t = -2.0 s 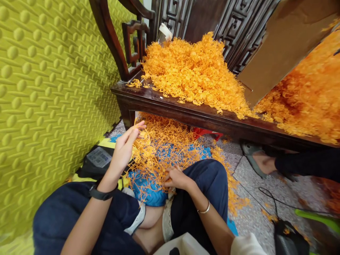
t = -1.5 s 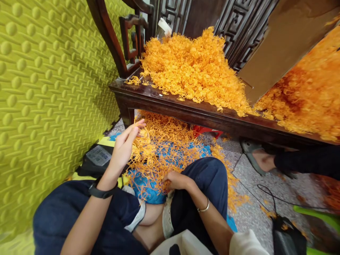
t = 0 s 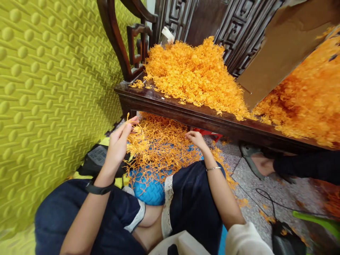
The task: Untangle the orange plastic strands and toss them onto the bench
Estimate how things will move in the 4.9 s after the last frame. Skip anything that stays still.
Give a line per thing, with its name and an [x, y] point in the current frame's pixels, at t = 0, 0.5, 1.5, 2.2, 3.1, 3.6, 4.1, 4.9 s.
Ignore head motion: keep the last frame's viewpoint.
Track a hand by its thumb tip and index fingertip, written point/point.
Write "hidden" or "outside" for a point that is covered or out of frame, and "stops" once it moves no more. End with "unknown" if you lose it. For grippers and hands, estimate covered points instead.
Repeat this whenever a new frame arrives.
branched orange plastic strand bunch: [138, 143] [138, 143] [133, 140] [155, 150] [156, 154] [126, 143] [142, 152] [148, 150]
left hand: [131, 123]/[138, 118] [131, 123]/[136, 119] [125, 123]/[131, 118] [150, 132]/[158, 126] [154, 139]/[155, 143] [118, 125]/[121, 131] [136, 127]/[139, 129] [142, 130]/[144, 129]
right hand: [184, 135]/[184, 137] [159, 174]/[152, 164] [174, 135]/[175, 133] [194, 119]/[190, 116] [158, 150]/[165, 152] [143, 159]/[145, 168] [210, 108]/[214, 107] [148, 144]/[152, 146]

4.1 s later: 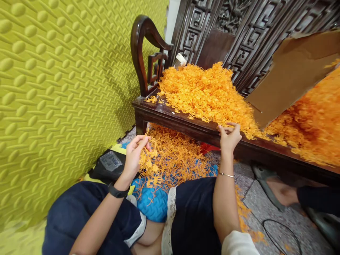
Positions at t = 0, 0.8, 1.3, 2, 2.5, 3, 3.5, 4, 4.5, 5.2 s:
branched orange plastic strand bunch: [150, 161] [157, 160] [164, 160] [169, 166] [163, 157] [159, 154] [162, 159] [164, 157] [167, 157] [171, 155]
left hand: [148, 138]/[150, 139] [153, 141]/[154, 140] [161, 147]/[161, 149] [162, 152]/[162, 154] [154, 143]/[156, 145] [152, 142]/[153, 143] [157, 144]/[159, 147] [152, 144]/[154, 148] [160, 147]/[161, 151] [163, 150]/[164, 154]
right hand: [219, 124]/[223, 124] [157, 154]/[160, 157] [173, 143]/[174, 146] [235, 119]/[242, 121] [214, 123]/[214, 124] [193, 138]/[190, 139] [170, 149]/[168, 151] [240, 128]/[245, 127] [220, 126]/[220, 127] [180, 146]/[182, 148]

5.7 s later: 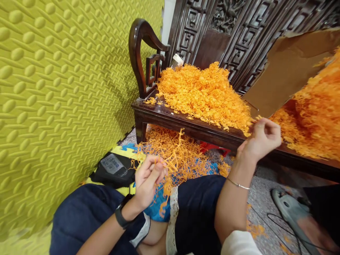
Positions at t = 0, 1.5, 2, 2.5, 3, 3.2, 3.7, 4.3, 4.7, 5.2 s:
branched orange plastic strand bunch: [170, 161] [133, 134] [145, 135] [143, 131] [147, 130] [146, 130] [93, 133] [122, 121] [150, 130] [164, 139]
left hand: [159, 162]/[162, 165] [114, 136]/[106, 135] [159, 153]/[146, 141] [149, 144]/[151, 145] [152, 147]/[155, 146] [149, 148]/[152, 146] [108, 130]/[112, 131] [127, 133]/[131, 136] [146, 140]/[149, 146] [152, 146]/[153, 166]
right hand: [255, 117]/[258, 121] [150, 173]/[154, 181] [161, 155]/[161, 158] [155, 156]/[161, 165] [154, 157]/[159, 168] [151, 158]/[159, 169] [138, 179]/[143, 188] [166, 105]/[167, 100] [158, 142]/[158, 133] [189, 125]/[191, 125]

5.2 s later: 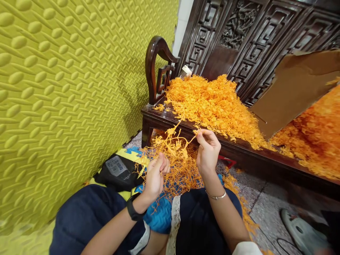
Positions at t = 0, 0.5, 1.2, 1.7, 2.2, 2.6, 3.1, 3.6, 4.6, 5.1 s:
branched orange plastic strand bunch: [173, 145] [142, 127] [138, 137] [146, 131] [168, 142] [170, 151] [172, 157] [181, 156] [179, 148] [182, 148]
left hand: [162, 152]/[161, 172] [133, 136]/[135, 157] [127, 141]/[129, 162] [138, 143]/[135, 165] [161, 152]/[151, 172] [173, 160]/[163, 177] [174, 161]/[163, 177] [176, 163]/[164, 177] [161, 149]/[151, 166] [161, 151]/[149, 170]
right hand: [198, 134]/[200, 134] [161, 107]/[163, 108] [222, 52]/[210, 51] [176, 105]/[176, 101] [186, 142]/[185, 135] [178, 145]/[187, 151] [173, 155]/[180, 160] [191, 151]/[190, 152] [200, 150]/[206, 155] [207, 145]/[214, 152]

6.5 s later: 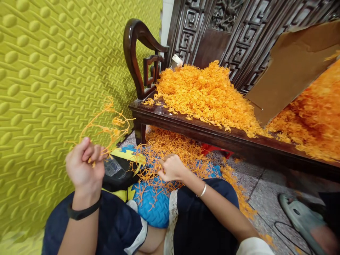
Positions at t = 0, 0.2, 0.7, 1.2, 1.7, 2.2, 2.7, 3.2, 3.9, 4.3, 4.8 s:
branched orange plastic strand bunch: [109, 127] [109, 126] [127, 125] [132, 127] [133, 127] [133, 128] [127, 124] [126, 126] [127, 126] [127, 126] [133, 129]
left hand: [91, 137]/[84, 162] [93, 138]/[85, 163] [112, 139]/[106, 162] [121, 140]/[114, 163] [118, 141]/[111, 164] [117, 141]/[109, 165] [110, 141]/[106, 166] [109, 141]/[105, 166] [109, 142]/[104, 166] [109, 142]/[104, 167] [116, 142]/[108, 166]
right hand: [161, 170]/[164, 167] [160, 171]/[163, 169] [209, 111]/[210, 114] [201, 106]/[205, 103] [202, 125]/[205, 123] [196, 118]/[204, 114] [196, 111]/[204, 109] [203, 109]/[208, 112] [216, 114]/[213, 115] [216, 121]/[220, 126] [222, 115]/[222, 119]

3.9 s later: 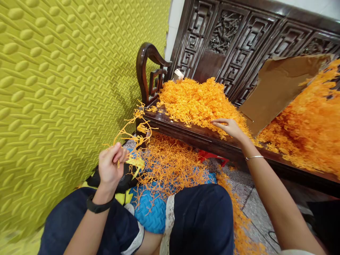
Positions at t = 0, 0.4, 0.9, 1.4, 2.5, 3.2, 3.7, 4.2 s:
branched orange plastic strand bunch: [135, 130] [136, 130] [140, 132] [156, 139] [154, 147] [172, 145] [183, 149] [131, 126]
left hand: [121, 143]/[113, 165] [121, 143]/[113, 165] [126, 143]/[116, 165] [139, 148]/[128, 167] [136, 148]/[123, 168] [149, 153]/[135, 172] [161, 166]/[144, 181] [127, 142]/[116, 164]
right hand: [213, 123]/[211, 124] [212, 129]/[217, 134] [218, 125]/[218, 128] [183, 143]/[180, 139] [162, 154]/[167, 155] [199, 131]/[200, 139] [214, 130]/[216, 142] [281, 140]/[275, 141]

